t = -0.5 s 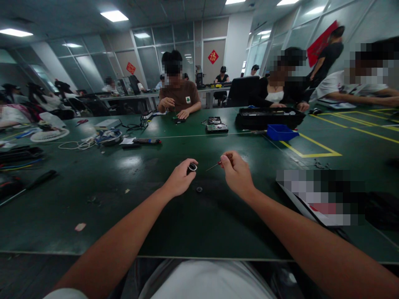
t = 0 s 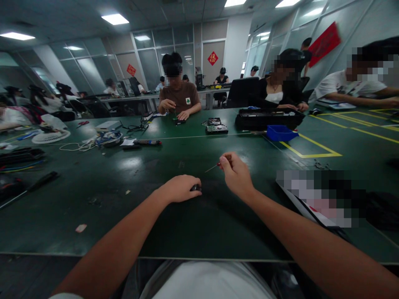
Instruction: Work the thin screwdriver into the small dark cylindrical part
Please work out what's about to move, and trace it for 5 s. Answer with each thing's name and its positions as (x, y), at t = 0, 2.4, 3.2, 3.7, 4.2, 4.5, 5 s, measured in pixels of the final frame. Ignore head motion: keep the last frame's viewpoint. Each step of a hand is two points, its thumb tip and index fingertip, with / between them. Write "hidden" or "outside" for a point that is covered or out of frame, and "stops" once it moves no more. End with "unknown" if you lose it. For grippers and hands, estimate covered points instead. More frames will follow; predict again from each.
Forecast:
thin red-handled screwdriver: (215, 166) (213, 169) (213, 169) (213, 168) (214, 172) (213, 176) (211, 163)
small dark cylinder with silver rim: hidden hidden hidden (127, 157) (194, 169) (189, 167) (192, 170)
right hand: (222, 157)/(220, 161) (218, 160)/(216, 163) (217, 160)/(215, 164) (215, 161)/(215, 163) (210, 164)/(214, 170) (212, 165)/(214, 171) (219, 158)/(217, 158)

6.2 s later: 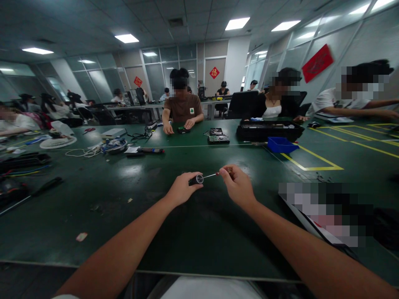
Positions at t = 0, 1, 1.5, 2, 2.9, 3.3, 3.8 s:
left hand: (201, 186)/(203, 175) (205, 187)/(207, 176) (204, 188)/(206, 177) (203, 187)/(204, 176) (203, 191)/(205, 181) (203, 191)/(205, 181) (199, 177)/(197, 174)

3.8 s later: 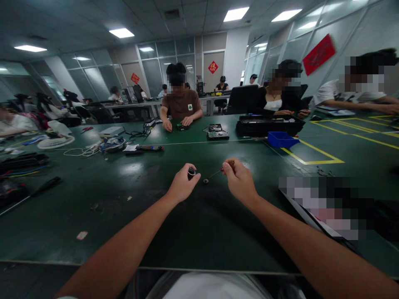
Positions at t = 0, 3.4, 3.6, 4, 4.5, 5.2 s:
small dark cylinder with silver rim: hidden hidden hidden (190, 170) (197, 176) (198, 176)

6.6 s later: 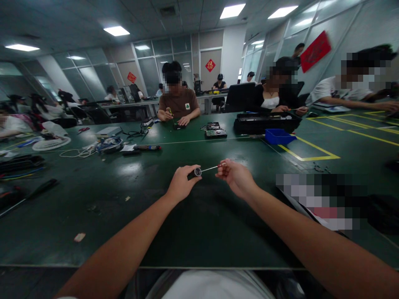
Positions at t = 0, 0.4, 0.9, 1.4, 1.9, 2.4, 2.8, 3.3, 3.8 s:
small dark cylinder with silver rim: (195, 174) (195, 175) (196, 175) (196, 176) (196, 177) (197, 177) (195, 176) (188, 171) (200, 183)
left hand: (199, 178)/(201, 168) (200, 179)/(202, 169) (200, 180)/(202, 169) (201, 181)/(202, 171) (201, 183)/(202, 172) (201, 183)/(202, 172) (200, 180)/(200, 170) (196, 173)/(195, 170) (206, 184)/(205, 180)

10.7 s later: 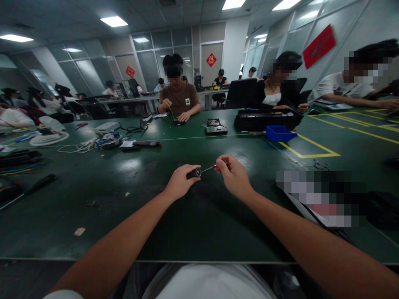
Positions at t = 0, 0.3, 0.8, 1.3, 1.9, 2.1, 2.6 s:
small dark cylinder with silver rim: (195, 173) (195, 173) (195, 174) (195, 175) (187, 169) (192, 174) hidden
left hand: (199, 179)/(202, 166) (199, 178)/(202, 166) (199, 179)/(202, 168) (199, 181)/(202, 169) (196, 170)/(193, 166) (202, 176)/(198, 174) (203, 180)/(205, 172)

